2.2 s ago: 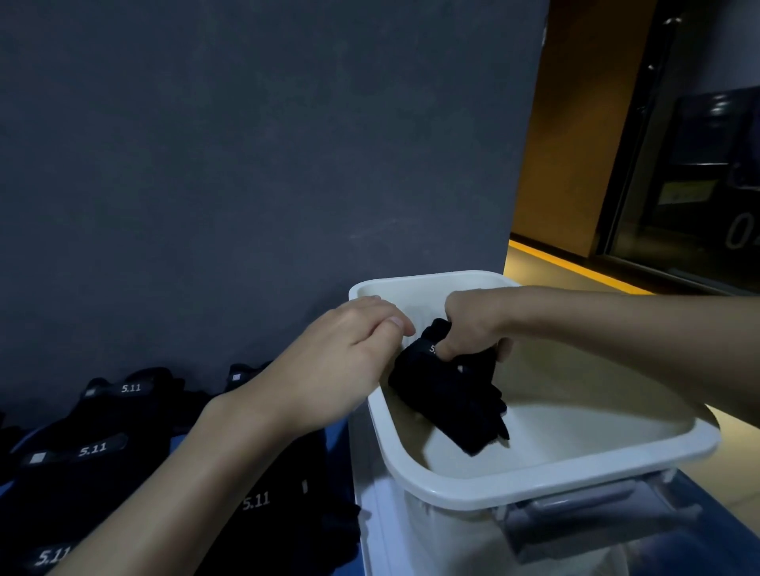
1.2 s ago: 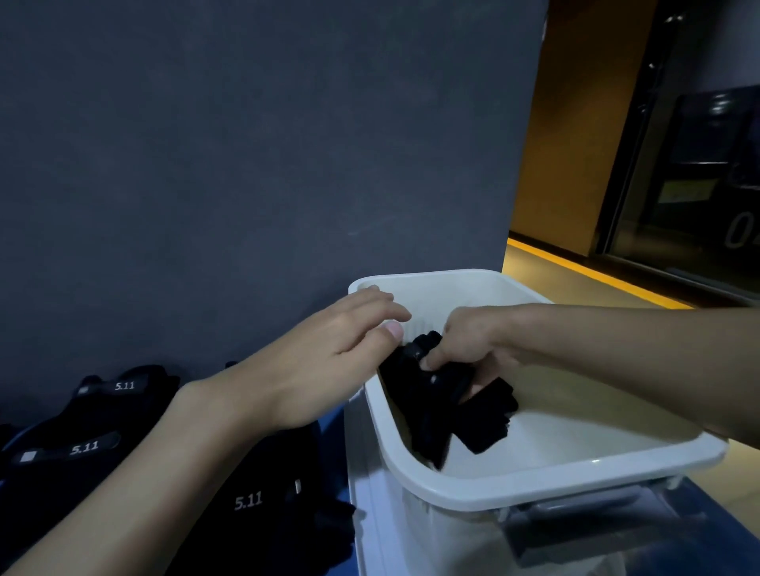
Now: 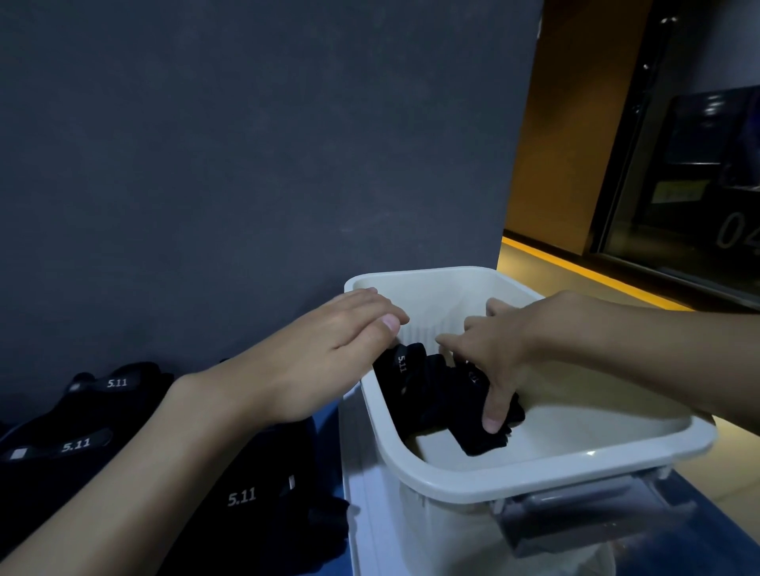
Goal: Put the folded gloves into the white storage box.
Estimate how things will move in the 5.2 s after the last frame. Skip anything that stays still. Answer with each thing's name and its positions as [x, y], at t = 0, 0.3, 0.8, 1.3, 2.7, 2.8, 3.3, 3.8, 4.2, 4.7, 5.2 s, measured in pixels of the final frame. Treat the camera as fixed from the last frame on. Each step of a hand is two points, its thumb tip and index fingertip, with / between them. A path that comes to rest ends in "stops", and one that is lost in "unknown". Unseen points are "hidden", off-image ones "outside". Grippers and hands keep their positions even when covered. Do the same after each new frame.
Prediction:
folded black 5.11 glove: [7, 563] [7, 563] [7, 563] [7, 563] outside outside outside outside outside outside outside
left hand: [390, 314]/[414, 322] [393, 314]/[416, 322] [385, 296]/[411, 304] [153, 417]/[174, 401] outside outside outside outside outside outside outside
right hand: [484, 435]/[449, 358] [482, 432]/[461, 363] [441, 335]/[432, 303] [182, 401]/[201, 359] outside outside outside outside outside outside outside

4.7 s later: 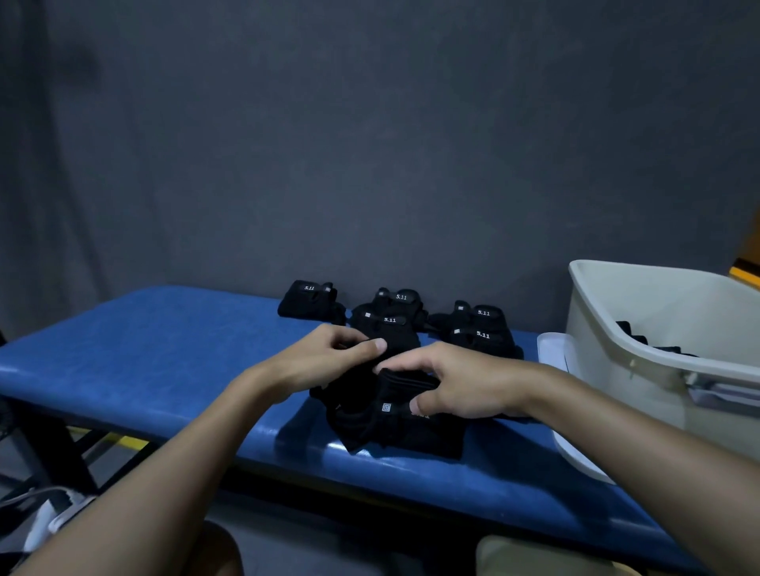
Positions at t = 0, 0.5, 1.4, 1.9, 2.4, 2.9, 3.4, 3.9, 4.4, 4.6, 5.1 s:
folded black 5.11 glove: [413, 418] [394, 401] [472, 340] [551, 267] [706, 289] [663, 342] [642, 383] [640, 382] [668, 352] stops
folded black 5.11 glove: [350, 398] [352, 362] [371, 398] stops
left hand: [386, 339]/[384, 355] [373, 326]/[377, 328] [398, 358]/[393, 327] [506, 211]/[491, 190] [629, 241]/[620, 225] [620, 310]/[607, 283] [623, 319]/[612, 278] [620, 321]/[614, 279] [572, 277]/[569, 265] [491, 290]/[492, 278] [367, 349]/[376, 341]
right hand: [410, 407]/[369, 375] [397, 392]/[380, 358] [469, 326]/[469, 296] [552, 249]/[549, 206] [692, 269]/[684, 259] [665, 328]/[654, 318] [631, 388]/[636, 378] [625, 380]/[636, 356] [609, 295]/[621, 291] [563, 264]/[572, 268] [403, 361]/[398, 348]

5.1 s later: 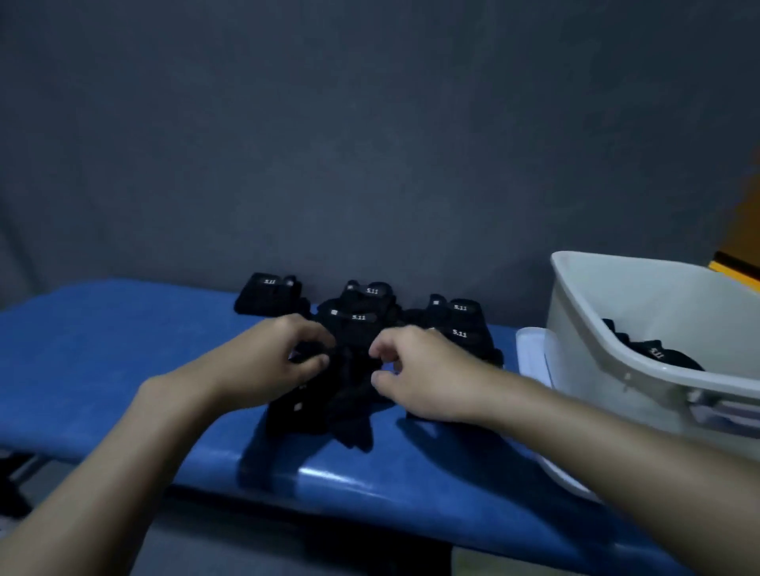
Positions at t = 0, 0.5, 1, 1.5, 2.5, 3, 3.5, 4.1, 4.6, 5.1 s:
folded black 5.11 glove: [327, 406] [325, 393] [311, 406] [319, 373] [369, 314] [511, 218] [719, 194] outside [739, 392] [729, 407]
left hand: [329, 357]/[340, 346] [316, 392]/[309, 369] [302, 369]/[280, 379] [290, 364]/[296, 360] [363, 352]/[364, 289] [482, 237]/[484, 200] [707, 209]/[682, 206] [663, 266]/[631, 283] [611, 287]/[598, 303] [611, 288]/[598, 308]
right hand: [369, 371]/[365, 354] [321, 417]/[330, 386] [330, 418]/[356, 378] [335, 413]/[364, 360] [390, 329]/[396, 320] [529, 239]/[552, 195] [751, 197]/[755, 140] [755, 293]/[725, 251] [710, 379]/[676, 343] [697, 412]/[666, 367]

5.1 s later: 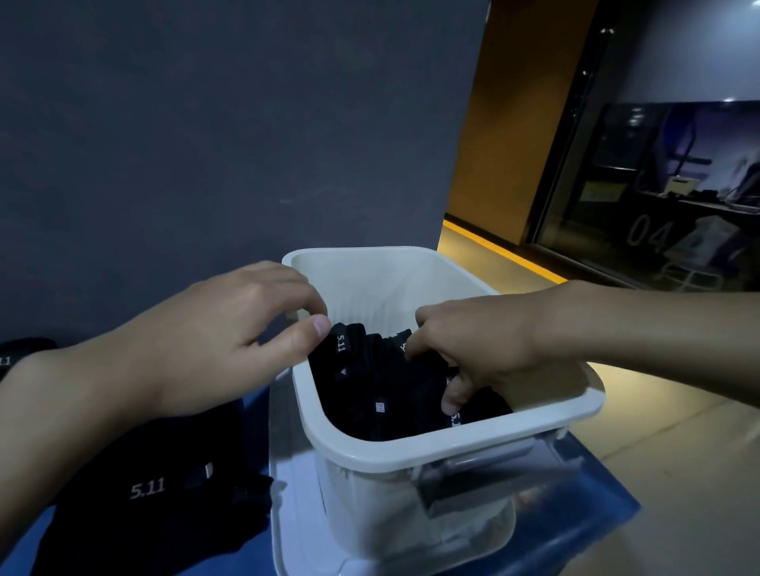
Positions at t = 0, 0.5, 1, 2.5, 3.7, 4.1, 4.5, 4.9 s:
folded black 5.11 glove: [148, 523] [148, 523] [148, 523] [118, 569] [55, 506] outside outside [319, 225]
left hand: [321, 313]/[325, 332] [319, 316]/[322, 329] [240, 281]/[248, 296] [100, 548]/[81, 560] outside/[2, 482] outside outside [261, 181]/[245, 128]
right hand: [440, 417]/[413, 367] [441, 423]/[395, 357] [374, 344]/[349, 283] outside/[146, 492] [55, 525]/[192, 367] outside/[72, 339] outside/[74, 154] [311, 195]/[332, 132]

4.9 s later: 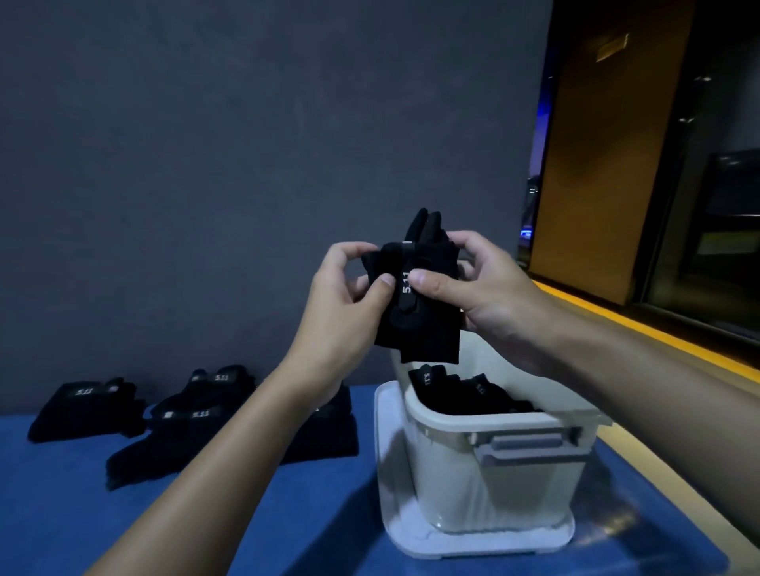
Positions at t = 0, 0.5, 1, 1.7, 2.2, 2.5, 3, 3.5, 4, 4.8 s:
folded black 5.11 glove: [416, 295] [458, 337] [436, 365] [438, 377] [436, 378] [436, 376] [431, 369] stops
folded black 5.11 glove: [321, 433] [321, 433] [321, 433] [321, 433] [321, 433] [321, 433] [321, 433] [321, 433] [300, 443] [301, 457]
left hand: [388, 274]/[381, 250] [414, 340]/[415, 323] [414, 352]/[414, 336] [412, 352]/[409, 341] [409, 354]/[410, 340] [413, 352]/[411, 338] [318, 337]/[320, 337] [244, 409]/[252, 390] [283, 433]/[296, 399] [284, 456]/[301, 412]
right hand: [412, 280]/[422, 246] [446, 321]/[460, 296] [424, 354]/[436, 351] [418, 394]/[420, 340] [422, 398]/[419, 340] [421, 396]/[421, 344] [376, 320]/[375, 309] [281, 418]/[293, 392] [300, 437]/[330, 400] [298, 466]/[315, 427]

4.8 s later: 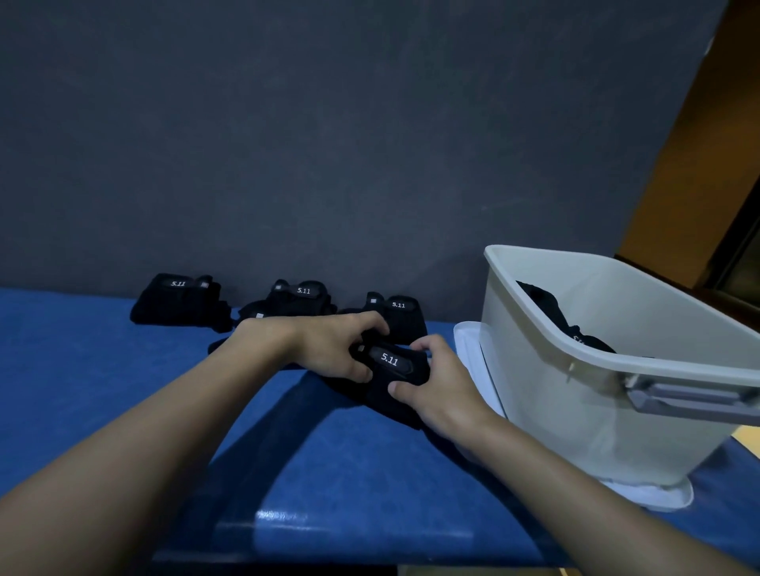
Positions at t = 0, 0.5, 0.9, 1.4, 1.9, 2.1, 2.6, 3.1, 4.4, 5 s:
folded black 5.11 glove: [386, 376] [387, 334] [386, 283] [436, 256] [555, 236] [590, 248] [608, 297] [589, 320] stops
left hand: [372, 372]/[388, 334] [377, 311]/[382, 297] [379, 253]/[375, 221] [437, 213]/[435, 168] [535, 197]/[515, 146] [562, 214]/[542, 165] [547, 268]/[537, 263] [541, 271]/[535, 272] [477, 250]/[483, 252] [256, 312]/[259, 311]
right hand: [387, 384]/[405, 350] [395, 338]/[408, 309] [385, 298]/[411, 262] [447, 230]/[452, 177] [575, 211]/[587, 168] [607, 225]/[625, 182] [612, 269]/[617, 251] [597, 293]/[599, 289] [545, 274]/[557, 227] [321, 316]/[327, 297]

